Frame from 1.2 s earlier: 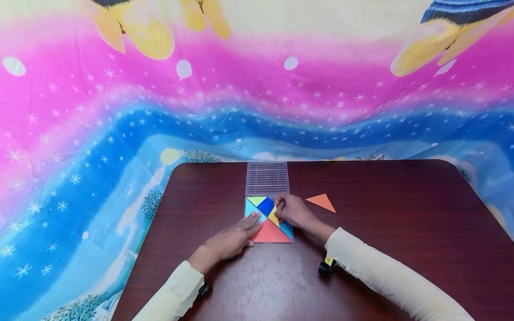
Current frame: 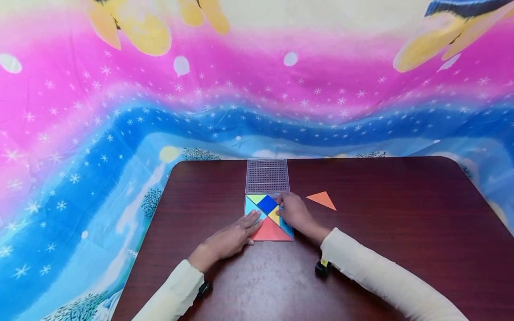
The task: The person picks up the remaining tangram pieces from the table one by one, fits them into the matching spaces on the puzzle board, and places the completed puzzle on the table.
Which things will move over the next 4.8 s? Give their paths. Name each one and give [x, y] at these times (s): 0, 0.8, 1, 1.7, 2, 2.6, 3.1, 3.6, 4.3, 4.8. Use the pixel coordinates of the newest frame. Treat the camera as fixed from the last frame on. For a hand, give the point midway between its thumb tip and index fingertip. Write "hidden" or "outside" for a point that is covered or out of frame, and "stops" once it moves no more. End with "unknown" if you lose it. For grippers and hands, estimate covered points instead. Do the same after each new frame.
orange tangram triangle: [322, 199] [317, 198] [318, 199] [323, 201] [322, 199] [309, 193] [300, 192] [293, 190] [286, 191] [285, 195]
right hand: [279, 210] [318, 193] [322, 198] [324, 197] [325, 193] [313, 188] [304, 187] [296, 185] [289, 186] [286, 189]

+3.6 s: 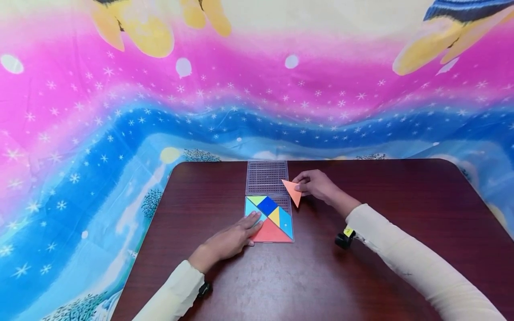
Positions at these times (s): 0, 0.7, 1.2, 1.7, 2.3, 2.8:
orange tangram triangle: [293, 191] [287, 192] [286, 196] [283, 200] stops
right hand: [297, 186] [289, 187] [287, 190] [284, 194] stops

